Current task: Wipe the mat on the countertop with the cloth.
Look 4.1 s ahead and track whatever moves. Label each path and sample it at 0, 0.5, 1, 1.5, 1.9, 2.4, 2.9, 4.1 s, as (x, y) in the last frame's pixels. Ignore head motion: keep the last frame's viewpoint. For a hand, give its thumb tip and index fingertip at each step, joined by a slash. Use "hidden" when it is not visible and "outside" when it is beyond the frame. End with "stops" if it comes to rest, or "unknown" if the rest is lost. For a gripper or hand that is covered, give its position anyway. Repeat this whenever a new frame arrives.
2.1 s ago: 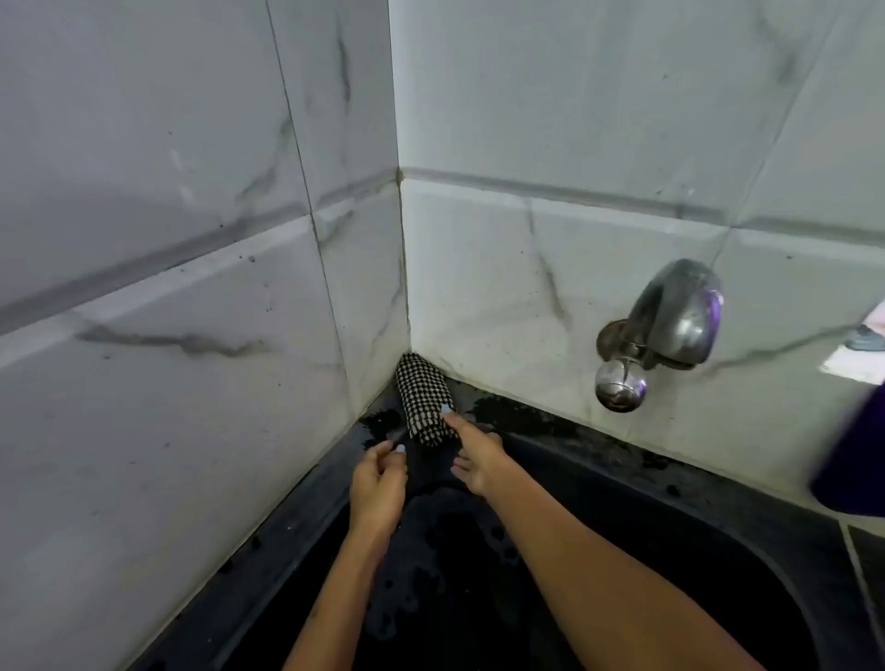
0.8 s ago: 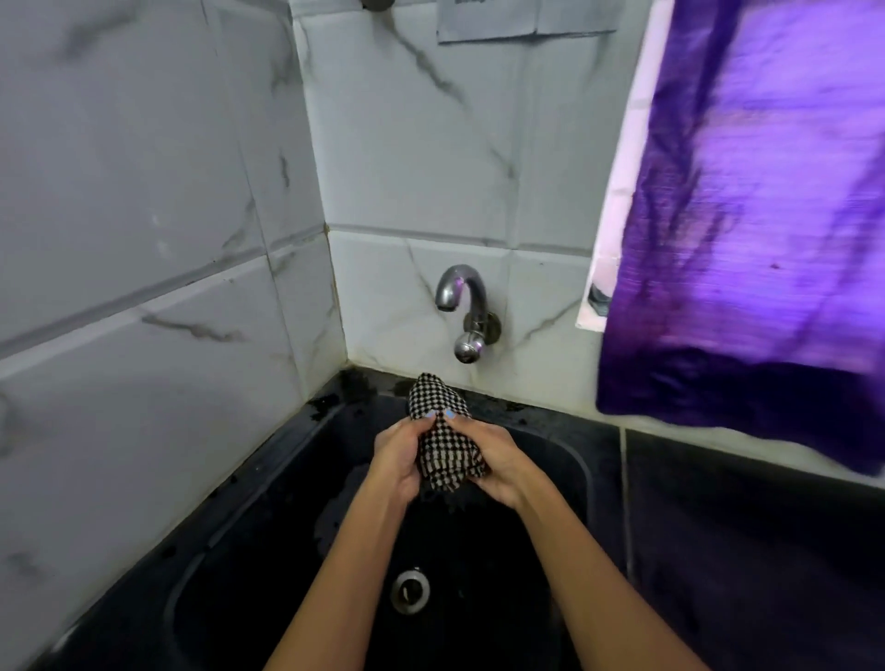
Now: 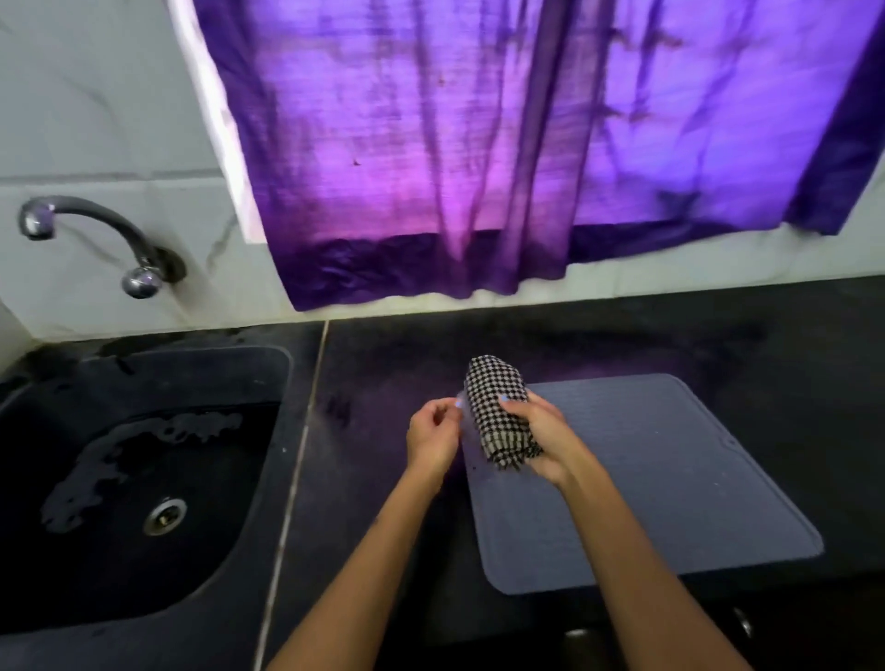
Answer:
black and white checkered cloth: (499, 411) (533, 397) (493, 440) (510, 384) (480, 426) (494, 403) (529, 400) (564, 400)
left hand: (456, 407)/(462, 408) (476, 459)/(460, 428) (473, 465)/(458, 428) (474, 467)/(461, 428) (470, 469)/(459, 430) (469, 441)/(456, 414) (479, 442)/(456, 412) (480, 441)/(463, 411)
right hand: (501, 406)/(492, 392) (531, 428)/(536, 390) (485, 469)/(485, 439) (518, 420)/(511, 387) (482, 460)/(475, 424) (488, 434)/(485, 398) (536, 398)/(525, 384) (563, 438)/(555, 395)

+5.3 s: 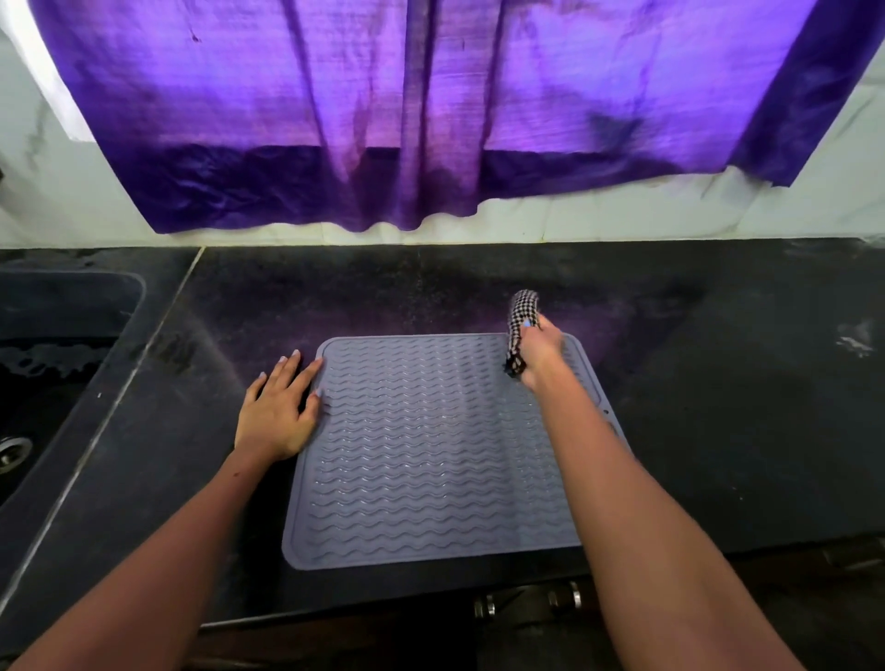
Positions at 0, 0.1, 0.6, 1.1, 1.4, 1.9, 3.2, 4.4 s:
black and white checkered cloth: (520, 329) (530, 299) (493, 340) (527, 344) (529, 341) (554, 355) (606, 379) (583, 416)
left hand: (316, 391)/(315, 357) (316, 391)/(315, 357) (317, 389)/(311, 357) (318, 389)/(310, 356) (319, 389)/(310, 356) (317, 388)/(310, 357) (312, 408)/(304, 377) (315, 414)/(306, 383)
right hand: (521, 330)/(521, 312) (529, 326)/(534, 298) (493, 374)/(484, 338) (522, 376)/(523, 341) (532, 374)/(523, 337) (548, 391)/(549, 349) (605, 382)/(601, 368) (579, 457)/(580, 413)

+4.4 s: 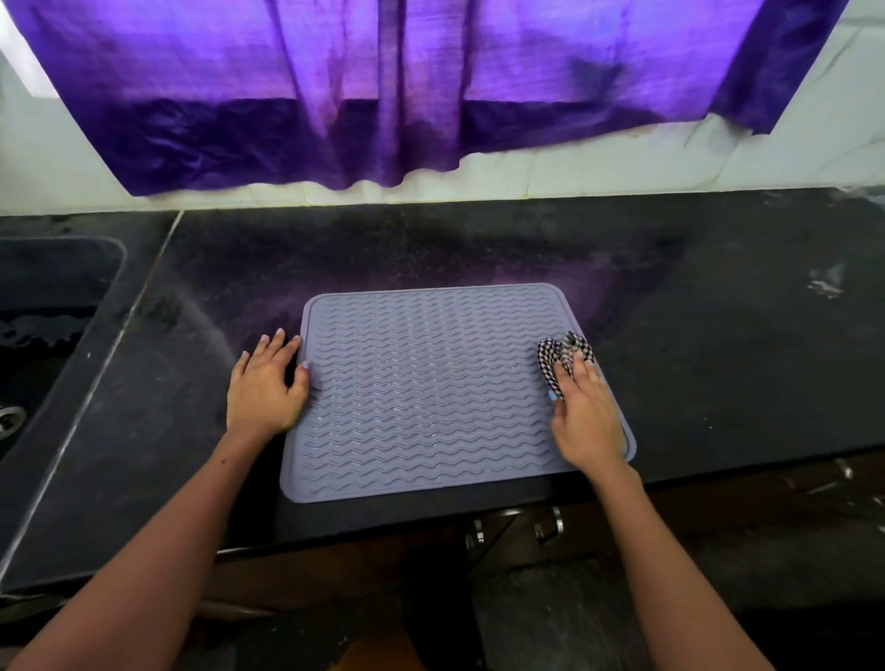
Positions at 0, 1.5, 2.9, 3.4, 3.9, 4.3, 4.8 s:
black and white checkered cloth: (564, 358) (468, 387) (348, 405) (346, 402) (306, 426) (353, 369) (315, 380)
left hand: (305, 365)/(295, 338) (301, 389)/(291, 357) (295, 405)/(290, 362) (290, 402)/(291, 363) (253, 390)/(255, 369) (274, 397)/(261, 374) (283, 399)/(275, 361)
right hand: (561, 396)/(562, 356) (445, 437)/(469, 378) (354, 446)/(346, 392) (353, 412)/(340, 385) (300, 505)/(297, 439) (354, 364)/(348, 344) (324, 427)/(305, 374)

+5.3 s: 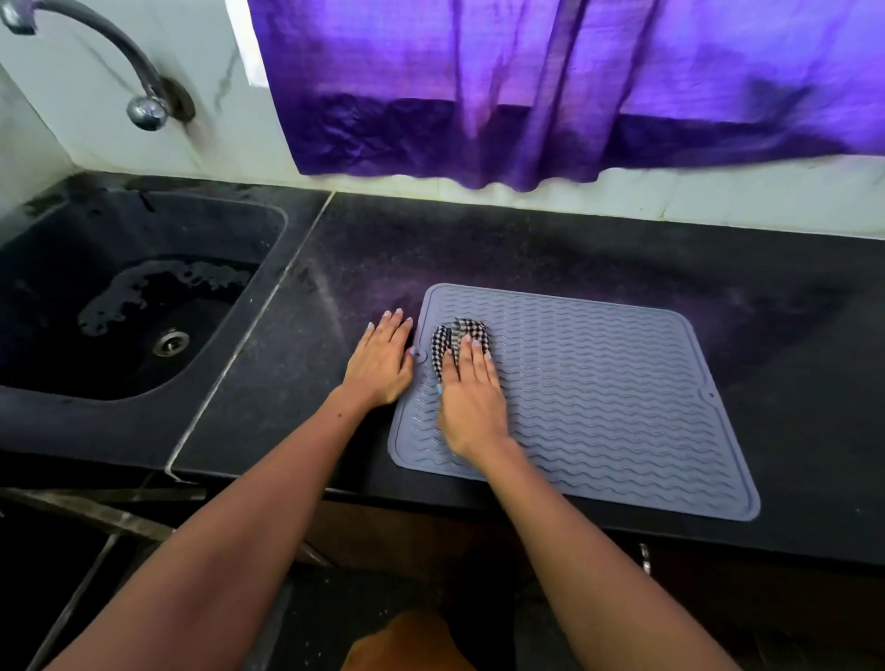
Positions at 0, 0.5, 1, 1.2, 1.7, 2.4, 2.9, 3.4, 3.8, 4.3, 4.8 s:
black and white checkered cloth: (460, 344) (473, 338) (501, 344) (504, 341) (517, 350) (554, 344) (571, 348) (577, 349) (689, 354) (599, 351) (636, 356)
right hand: (447, 389)/(452, 336) (477, 344)/(477, 319) (487, 377)/(492, 334) (499, 369)/(496, 335) (501, 389)/(509, 342) (542, 375)/(550, 331) (573, 346)/(572, 328) (560, 381)/(571, 338) (674, 365)/(688, 354) (575, 381)/(584, 341) (608, 380)/(626, 345)

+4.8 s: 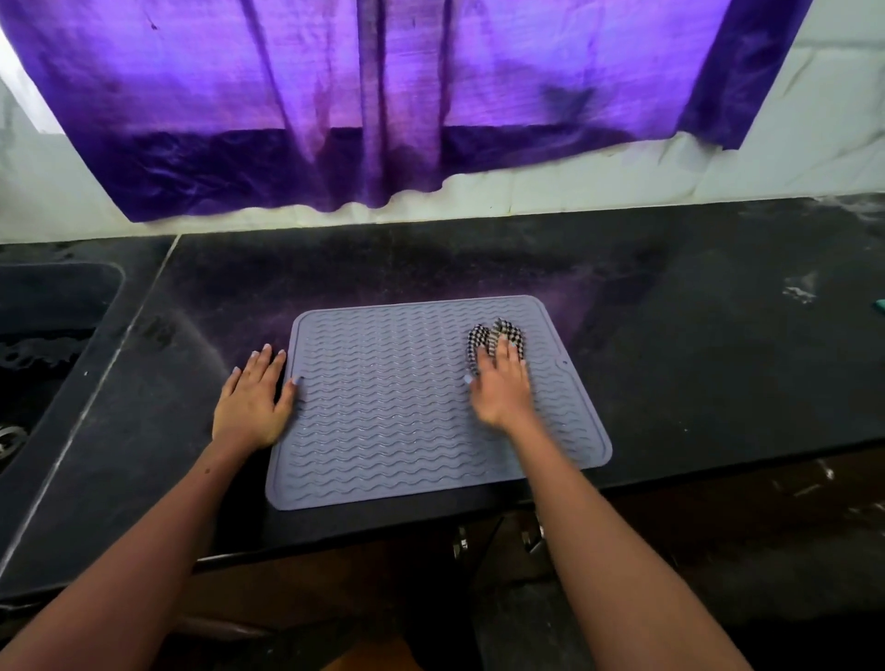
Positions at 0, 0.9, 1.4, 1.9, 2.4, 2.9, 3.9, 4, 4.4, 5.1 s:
black and white checkered cloth: (495, 343) (528, 339) (563, 298) (532, 318) (505, 304) (503, 290) (376, 301) (375, 315) (380, 310) (315, 328)
left hand: (293, 379)/(276, 351) (295, 377)/(279, 351) (292, 363)/(275, 344) (295, 361)/(278, 336) (291, 362)/(280, 337) (289, 365)/(290, 335) (297, 365)/(293, 333) (292, 369)/(294, 332) (280, 363)/(285, 326) (278, 358)/(280, 327)
right hand: (475, 371)/(486, 335) (508, 372)/(523, 330) (552, 316)/(557, 297) (525, 340)/(522, 316) (494, 332)/(498, 298) (496, 313)/(500, 282) (382, 331)/(380, 288) (377, 353)/(371, 307) (381, 324)/(379, 302) (312, 332)/(312, 314)

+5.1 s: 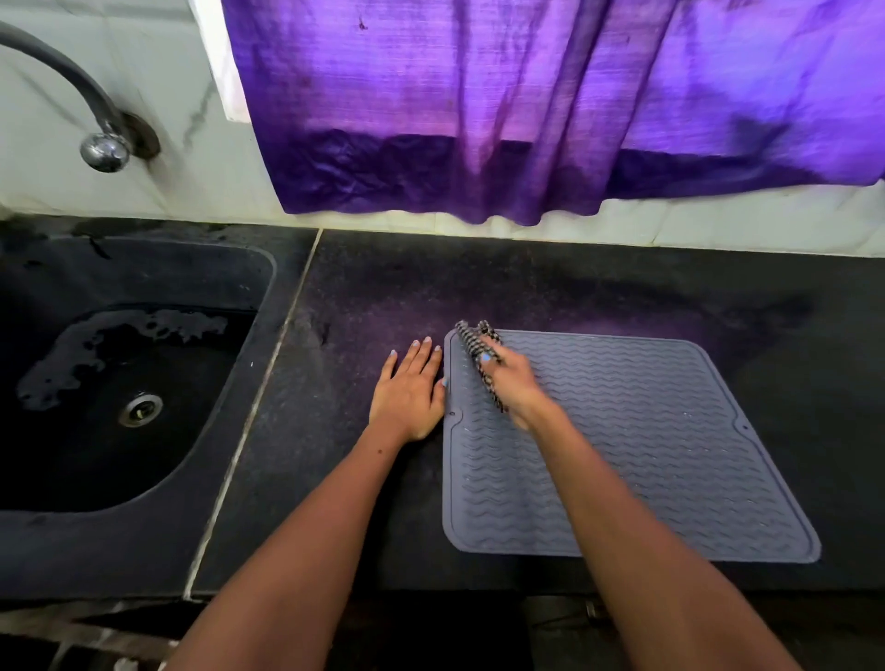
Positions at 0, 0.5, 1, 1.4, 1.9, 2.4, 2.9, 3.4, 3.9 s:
black and white checkered cloth: (478, 351) (464, 377) (490, 387) (460, 419) (500, 423) (515, 420) (543, 434) (622, 401) (593, 430)
left hand: (443, 378)/(436, 343) (436, 377)/(434, 343) (441, 372)/(434, 348) (432, 376)/(433, 347) (441, 379)/(434, 350) (442, 382)/(432, 353) (443, 391)/(428, 363) (449, 392)/(429, 370) (461, 401)/(434, 371)
right hand: (479, 356)/(474, 335) (450, 423)/(456, 370) (481, 415)/(488, 367) (432, 462)/(447, 409) (483, 457)/(493, 402) (519, 421)/(515, 391) (522, 486)/(532, 428) (612, 438)/(609, 389) (586, 473)/(585, 421)

